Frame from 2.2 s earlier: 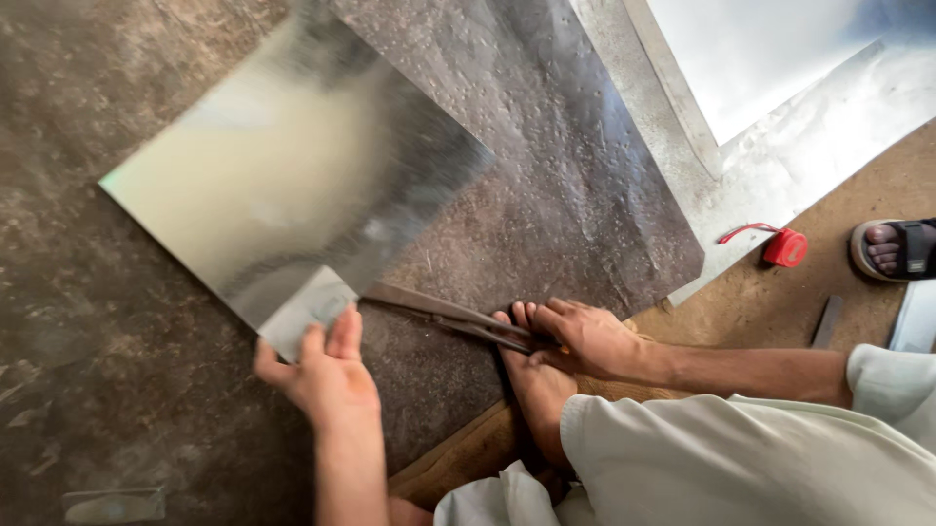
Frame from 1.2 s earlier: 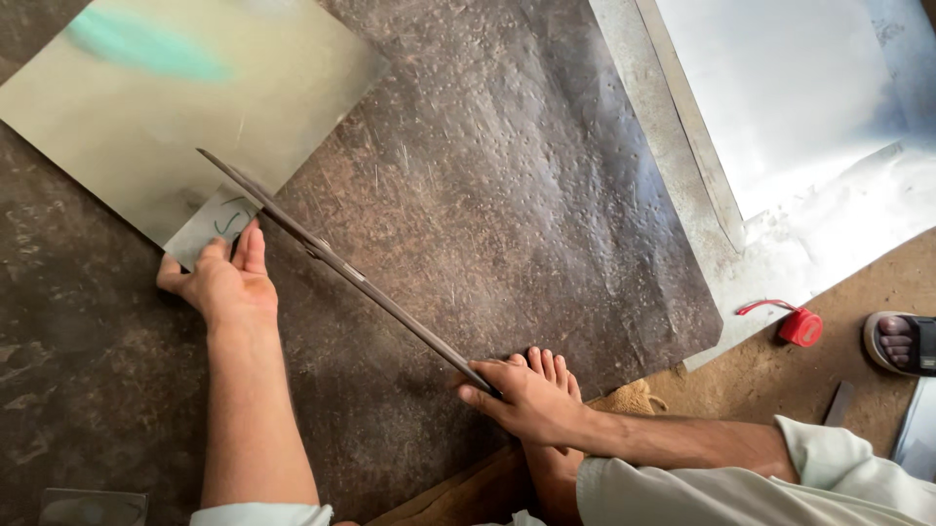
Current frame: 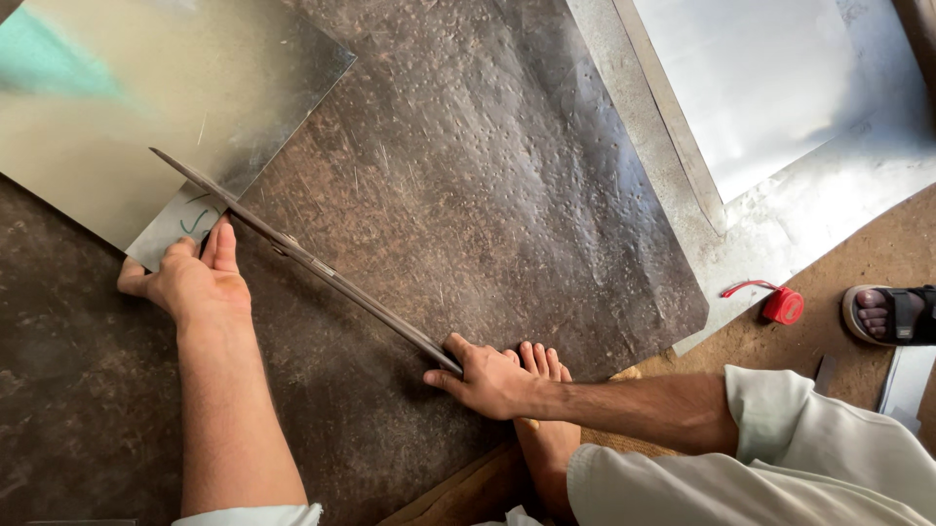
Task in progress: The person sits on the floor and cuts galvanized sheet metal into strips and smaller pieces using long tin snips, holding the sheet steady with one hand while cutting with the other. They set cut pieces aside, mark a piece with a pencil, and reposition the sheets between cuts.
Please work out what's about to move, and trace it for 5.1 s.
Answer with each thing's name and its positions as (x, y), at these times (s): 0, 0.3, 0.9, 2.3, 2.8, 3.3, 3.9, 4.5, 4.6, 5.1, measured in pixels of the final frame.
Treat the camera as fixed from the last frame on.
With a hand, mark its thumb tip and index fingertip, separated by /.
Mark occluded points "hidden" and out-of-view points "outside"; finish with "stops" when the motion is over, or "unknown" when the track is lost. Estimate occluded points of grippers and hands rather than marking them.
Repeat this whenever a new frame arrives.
long tin snips with orange handles: (314, 266) (317, 268) (327, 267) (335, 260) (348, 275) (354, 277) (355, 274) (348, 271) (349, 270) (360, 275)
small metal template with green mark: (177, 228) (179, 228) (156, 237) (181, 231) (166, 224) (165, 218) (208, 243) (173, 225) stops
galvanized metal sheet: (161, 95) (163, 98) (206, 128) (230, 129) (249, 170) (248, 171) (289, 190) (284, 192) (284, 191) (292, 191)
left hand: (182, 244)/(135, 250) (188, 248)/(139, 251) (178, 256)/(142, 265) (188, 233)/(159, 248) (165, 237)/(111, 266) (166, 235)/(126, 250) (209, 257)/(179, 275) (178, 240)/(131, 266) (177, 240)/(140, 259) (180, 240)/(157, 256)
right hand: (429, 377)/(458, 364) (432, 370)/(458, 363) (438, 378)/(478, 367) (440, 356)/(463, 361) (449, 380)/(487, 376) (451, 377)/(478, 370) (446, 367)/(477, 368) (440, 367)/(478, 365) (442, 366)/(479, 364) (442, 359)/(465, 354)

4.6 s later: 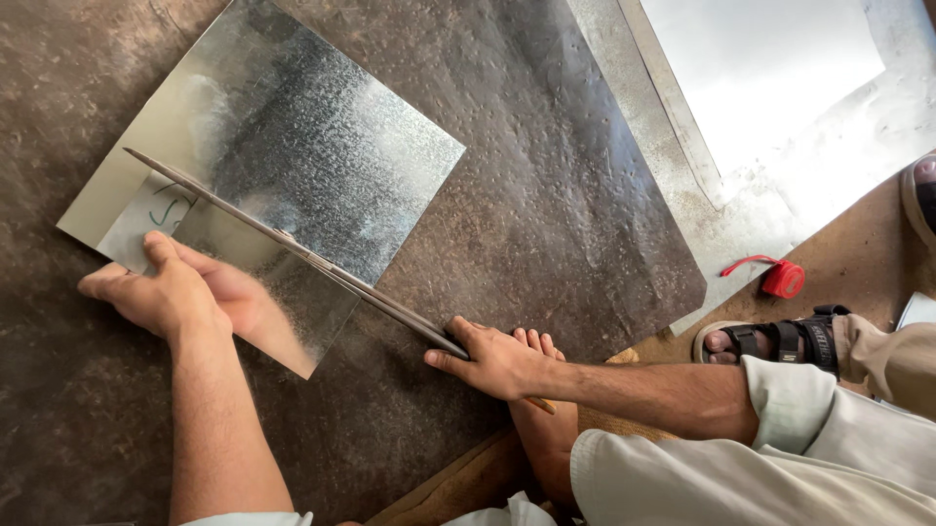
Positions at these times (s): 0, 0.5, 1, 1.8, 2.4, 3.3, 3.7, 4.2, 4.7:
long tin snips with orange handles: (322, 266) (335, 271) (333, 272) (473, 365) (473, 365) (473, 365) (473, 365) (352, 284) (363, 267)
small metal template with green mark: (146, 224) (151, 225) (196, 247) (226, 328) stops
galvanized metal sheet: (260, 183) (268, 182) (311, 203) (355, 161) (364, 218) (366, 213) (367, 211) (142, 145) (52, 100)
galvanized metal strip: hidden hidden hidden (153, 471) (289, 300) (307, 281) (309, 280) (76, 233) outside
left hand: (150, 240)/(114, 261) (153, 239)/(131, 258) (199, 260)/(177, 280) (127, 472)/(78, 481) (235, 297)/(207, 290) (304, 313)/(213, 284) (305, 316)/(220, 286) (131, 293)/outside (36, 238)/outside
right hand: (431, 358)/(470, 352) (431, 350)/(456, 343) (425, 353)/(453, 344) (442, 261)/(441, 271) (435, 343)/(434, 338) (439, 331)/(374, 285) (439, 327)/(378, 290) (477, 347)/(479, 324) (494, 356)/(483, 336)

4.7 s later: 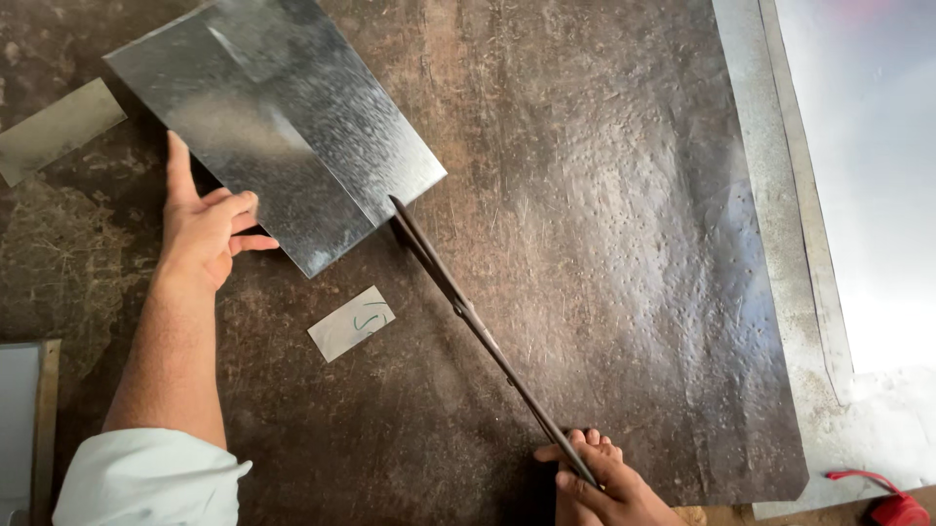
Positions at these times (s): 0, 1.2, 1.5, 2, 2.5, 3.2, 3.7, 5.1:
long tin snips with orange handles: (480, 330) (459, 307) (454, 303) (467, 312) (473, 315) (475, 322) (482, 326) (445, 403)
galvanized metal sheet: (314, 110) (365, 127) (375, 130) (410, 170) (441, 200) (467, 235) (473, 238) (608, 240)
galvanized metal strip: (238, 143) (287, 159) (300, 168) (335, 208) (365, 240) (387, 280) (392, 289) (374, 344)
left hand: (250, 200)/(171, 137) (290, 207)/(222, 149) (295, 210)/(234, 150) (324, 248)/(272, 196) (349, 276)/(303, 218) (369, 319)/(320, 262) (377, 325)/(322, 273) (338, 365)/(318, 314)
right hand: (558, 470)/(551, 443) (518, 423)/(538, 413) (522, 408)/(543, 410) (513, 411)/(535, 415) (519, 403)/(530, 404) (515, 407)/(534, 413) (517, 397)/(533, 390) (542, 294)/(577, 232)

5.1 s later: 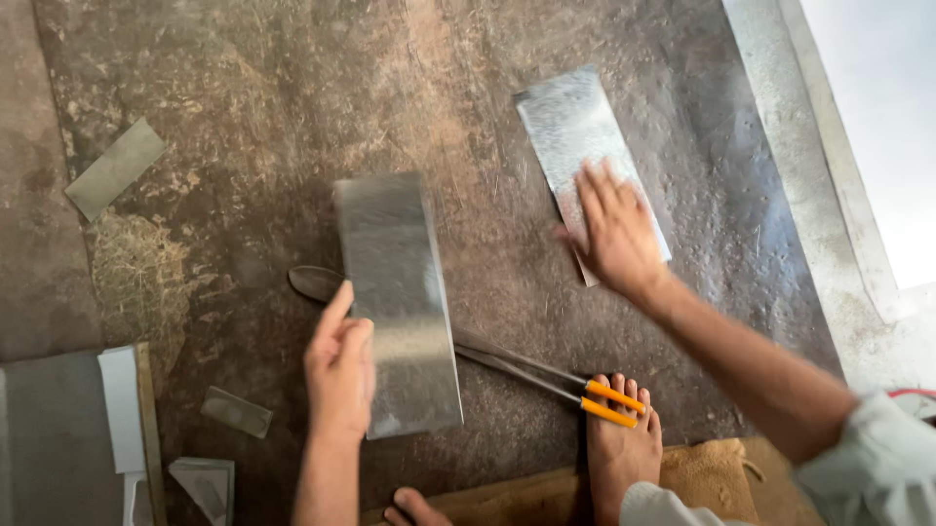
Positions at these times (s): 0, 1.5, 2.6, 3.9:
long tin snips with orange handles: (465, 343) (465, 343) (427, 324) (440, 304)
small metal template with green mark: hidden hidden (292, 268) (317, 255)
galvanized metal strip: (398, 304) (598, 194) (363, 170) (386, 180)
galvanized metal strip: (439, 300) (587, 184) stops
left hand: (368, 323)/(346, 284) (519, 281)/(535, 275) (300, 283)/(286, 254) (330, 265)/(323, 244)
right hand: (545, 240)/(573, 176) (598, 249)/(610, 244) (555, 393)/(564, 375) (562, 416)/(566, 381)

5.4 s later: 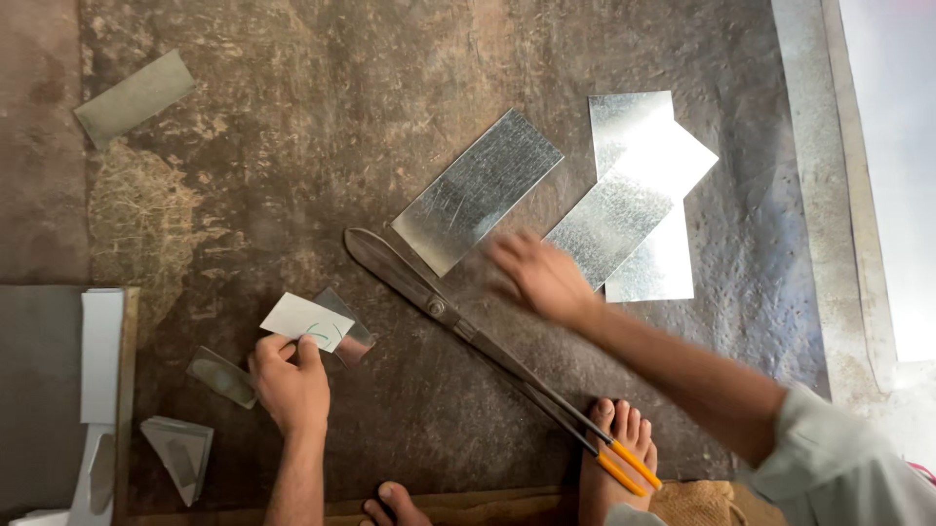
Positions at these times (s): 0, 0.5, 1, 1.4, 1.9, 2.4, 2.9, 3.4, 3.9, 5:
long tin snips with orange handles: (468, 333) (468, 333) (463, 323) (482, 309) (439, 287) (433, 289) (438, 285) (444, 289) (433, 321) (433, 321)
small metal template with green mark: (307, 321) (403, 252) (330, 223) (278, 168) (340, 207) (344, 211) (348, 215) (378, 233) (323, 305) (429, 297)
galvanized metal strip: (478, 191) (477, 198) (396, 162) (331, 107) (405, 150) (405, 152) (409, 157) (435, 176) (447, 177) (485, 256)
small rectangular metal piece: hidden hidden hidden hidden hidden hidden hidden hidden (355, 325) (344, 340)
left hand: (303, 337)/(291, 336) (392, 271)/(367, 237) (324, 241)/(298, 206) (274, 186)/(244, 153) (335, 220)/(316, 190) (336, 225)/(317, 195) (343, 229)/(323, 202) (371, 246)/(357, 220) (315, 320)/(306, 310) (418, 314)/(393, 278)
right hand: (486, 286)/(481, 249) (476, 264)/(423, 193) (565, 433)/(581, 412) (586, 427)/(609, 421) (542, 407)/(535, 386) (538, 399)/(535, 384) (528, 393)/(553, 393) (539, 389)/(556, 390) (518, 357)/(532, 321) (521, 338)/(534, 319)

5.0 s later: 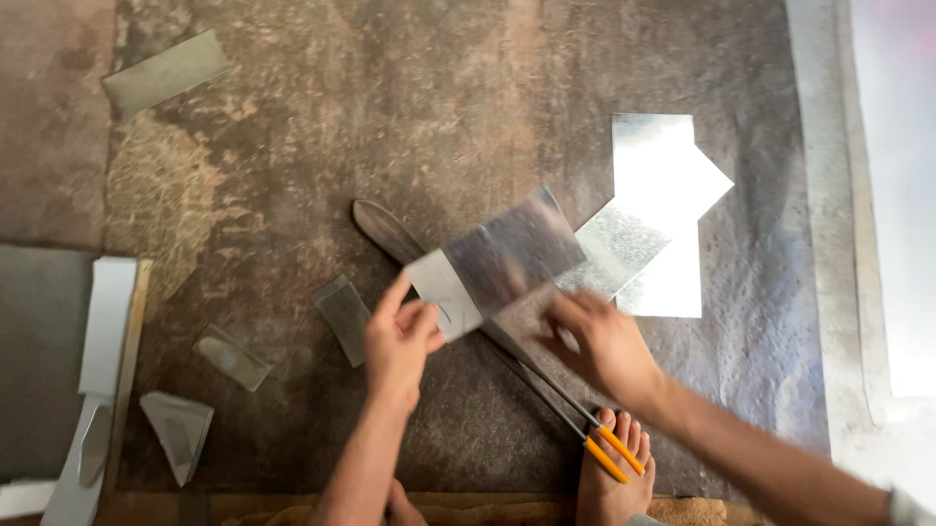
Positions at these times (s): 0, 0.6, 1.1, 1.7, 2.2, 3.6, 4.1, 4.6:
long tin snips with orange handles: (494, 336) (488, 296) (489, 312) (478, 306) (495, 312) (485, 325) (517, 351) (517, 351)
small metal template with green mark: (443, 295) (321, 169) (382, 191) (374, 210) (364, 218) (337, 282) (350, 322) (467, 292)
galvanized metal strip: (500, 260) (368, 122) (437, 151) (426, 172) (417, 181) (449, 200) (432, 217) (508, 287)
small rectangular metal piece: hidden hidden hidden hidden hidden (371, 314) (361, 321) (350, 329)
left hand: (432, 311)/(409, 274) (317, 181)/(289, 152) (375, 206)/(349, 174) (373, 222)/(349, 192) (363, 231)/(346, 195) (330, 294)/(318, 281) (340, 338)/(324, 323) (451, 304)/(432, 259)
right hand: (534, 342)/(548, 325) (566, 396)/(578, 392) (590, 419)/(577, 392) (564, 437)/(551, 418) (535, 432)/(557, 419) (534, 424)/(563, 404) (471, 256)/(409, 152) (472, 245)/(467, 231)

